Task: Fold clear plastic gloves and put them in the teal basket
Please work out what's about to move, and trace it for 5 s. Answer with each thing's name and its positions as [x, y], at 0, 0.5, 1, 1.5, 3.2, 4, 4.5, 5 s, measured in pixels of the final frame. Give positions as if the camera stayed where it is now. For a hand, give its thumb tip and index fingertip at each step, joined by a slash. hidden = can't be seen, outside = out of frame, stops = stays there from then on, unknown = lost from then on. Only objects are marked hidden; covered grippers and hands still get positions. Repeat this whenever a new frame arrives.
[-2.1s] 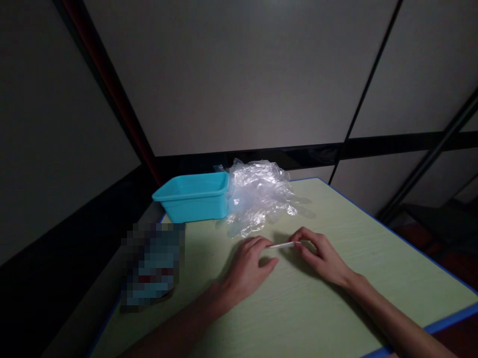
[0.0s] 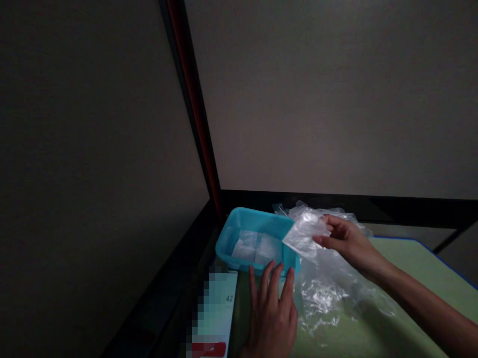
folded clear plastic glove: [306, 235] [258, 235] [253, 241] [246, 243] hidden [250, 241] stops
left hand: [288, 295]/[295, 271] [286, 303]/[297, 275] [286, 306]/[298, 275] [287, 306]/[298, 275] [297, 301]/[298, 283] [292, 296]/[297, 275] [317, 330]/[330, 309] [333, 356]/[350, 335]
right hand: [313, 239]/[319, 236] [261, 234]/[266, 229] [265, 239]/[259, 235] [259, 239]/[253, 240] unknown

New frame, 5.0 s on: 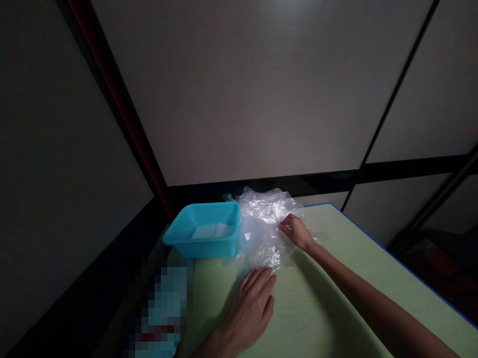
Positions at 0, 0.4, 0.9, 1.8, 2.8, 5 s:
unfolded clear plastic glove: [270, 217] [295, 219] [290, 289] [336, 340] [332, 342] outside
left hand: [269, 295]/[279, 276] [278, 286]/[280, 262] [274, 270]/[271, 269] unknown
right hand: [279, 226]/[278, 227] [309, 216]/[296, 220] [311, 242]/[300, 251] [312, 263]/[305, 251] [286, 328]/[266, 298] unknown

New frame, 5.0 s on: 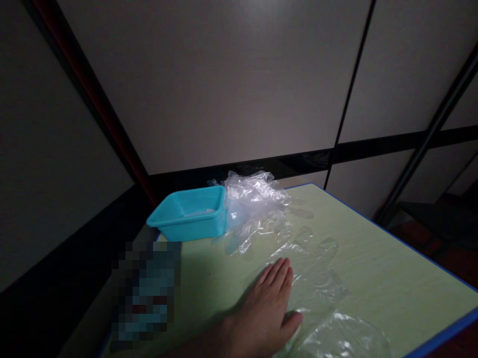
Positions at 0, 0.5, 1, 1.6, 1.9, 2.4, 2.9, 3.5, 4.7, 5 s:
unfolded clear plastic glove: [317, 303] [317, 304] [310, 297] [315, 302] [304, 306] [323, 297] [323, 291] [332, 290] [322, 301] [317, 293]
left hand: [302, 320]/[296, 272] [301, 318]/[296, 271] [298, 316]/[302, 272] [298, 317]/[296, 271] [296, 300]/[298, 272] [289, 281]/[326, 306] [270, 248]/[279, 242] [290, 290]/[295, 284] [311, 274]/[298, 241] [305, 277]/[290, 245]

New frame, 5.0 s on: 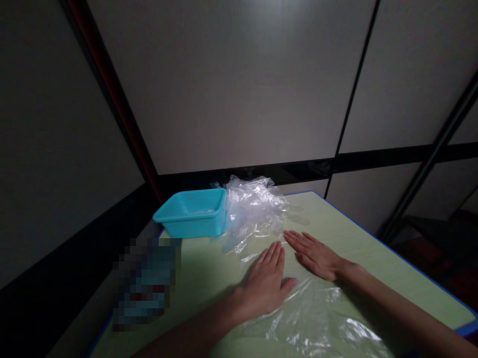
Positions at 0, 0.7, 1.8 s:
unfolded clear plastic glove: [306, 298] [287, 280] [307, 300]
left hand: [295, 281]/[284, 250] [260, 267]/[250, 233] [322, 285]/[313, 251]
right hand: [295, 256]/[284, 237] [291, 242]/[282, 226] [320, 273]/[308, 245]

